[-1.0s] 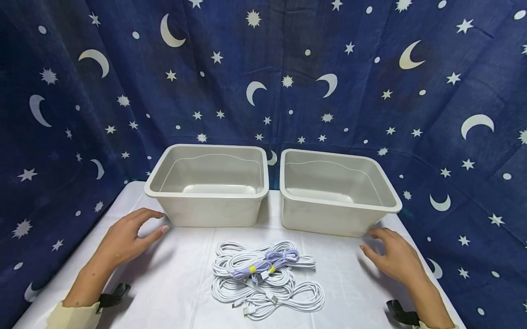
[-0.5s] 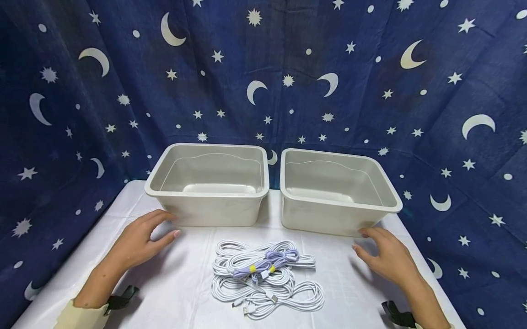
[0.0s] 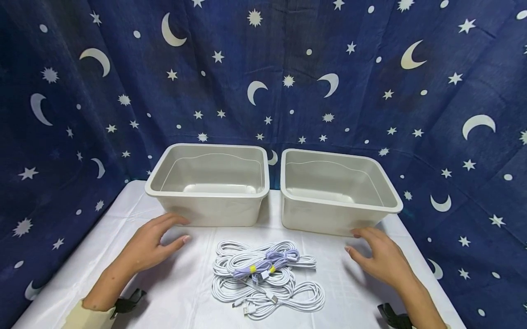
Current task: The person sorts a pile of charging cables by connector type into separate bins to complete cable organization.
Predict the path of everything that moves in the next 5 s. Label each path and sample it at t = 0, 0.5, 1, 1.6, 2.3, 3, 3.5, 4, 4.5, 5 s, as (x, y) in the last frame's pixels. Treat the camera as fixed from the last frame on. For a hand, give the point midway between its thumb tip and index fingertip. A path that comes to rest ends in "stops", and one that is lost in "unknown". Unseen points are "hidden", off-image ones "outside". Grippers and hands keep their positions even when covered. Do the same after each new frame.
purple coiled cable with pale tie: (282, 255) (282, 255) (282, 255) (282, 255) (282, 255) (284, 250) (278, 233) (272, 216) (264, 203) (254, 190)
left hand: (188, 232) (190, 226) (184, 204) (188, 198) stops
right hand: (353, 243) (344, 246) (327, 252) (306, 256) (290, 258) (291, 252) (286, 235) (281, 218) (272, 206) (263, 193)

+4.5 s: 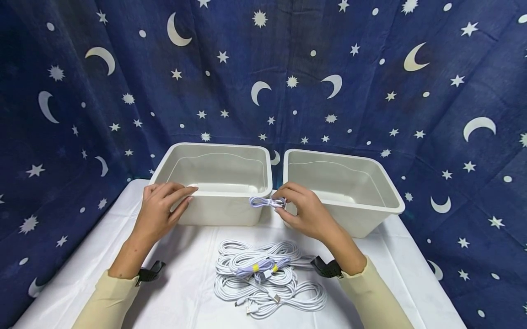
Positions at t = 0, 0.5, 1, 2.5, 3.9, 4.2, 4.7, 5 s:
purple coiled cable with pale tie: (268, 202) (258, 189) (253, 184) hidden hidden hidden hidden hidden
right hand: (276, 205) (267, 193) (261, 187) (273, 205) (292, 239) (293, 246) (289, 261) (286, 267)

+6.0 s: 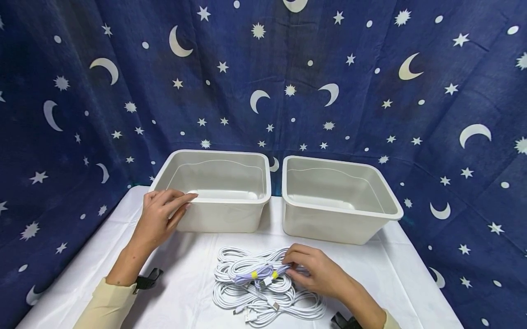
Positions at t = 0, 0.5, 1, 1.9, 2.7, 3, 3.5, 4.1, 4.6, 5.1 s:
purple cable bundle with yellow tie: (276, 274) (281, 271) (286, 268) (280, 245) (271, 221) (268, 209) (264, 196) (259, 192) hidden hidden
right hand: (287, 271) (293, 265) (296, 261) (294, 244) (287, 221) (285, 210) (278, 198) (271, 191) (271, 198) (270, 213)

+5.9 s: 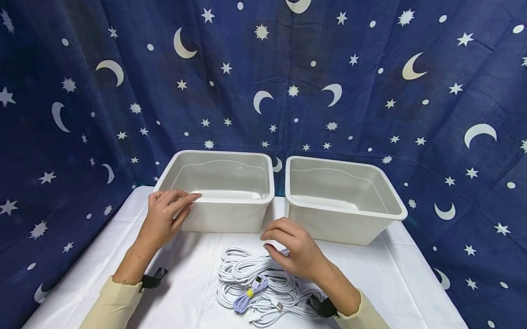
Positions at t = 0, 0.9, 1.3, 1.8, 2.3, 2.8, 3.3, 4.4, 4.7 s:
purple looped cable with yellow tie: (250, 293) (250, 293) (250, 293) (250, 294) (250, 294) (251, 296) (251, 290) (252, 253) (251, 238)
right hand: (265, 245) (260, 288) (260, 293) (257, 294) (257, 291) (260, 292) (259, 290) (260, 252) (259, 238)

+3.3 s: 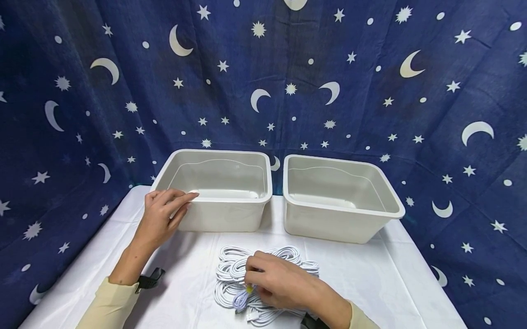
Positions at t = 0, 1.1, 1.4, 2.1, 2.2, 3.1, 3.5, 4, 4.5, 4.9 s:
purple looped cable with yellow tie: (249, 290) (249, 253) (248, 237) (246, 201) (246, 198) hidden hidden hidden hidden hidden
right hand: (256, 289) (257, 252) (257, 237) (254, 202) (253, 199) (248, 191) (250, 195) (257, 200) (262, 210) (263, 218)

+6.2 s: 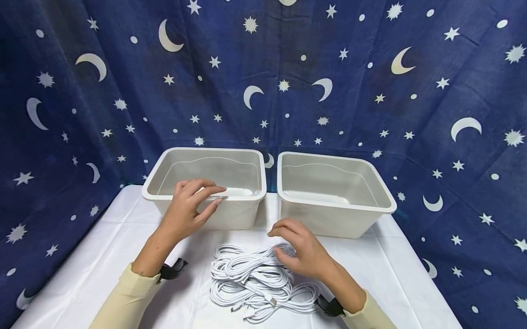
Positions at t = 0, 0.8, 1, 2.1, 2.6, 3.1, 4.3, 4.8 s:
white coiled cable bundle: (259, 259) (259, 259) (259, 259) (263, 262) (266, 263) (277, 258) (316, 219) (333, 198)
left hand: (224, 197) (276, 199) (285, 200) (299, 201) (301, 201) (302, 202) (301, 203) (300, 205)
right hand: (273, 244) (268, 254) (267, 255) (263, 264) (268, 266) (281, 260) (320, 219) (339, 198)

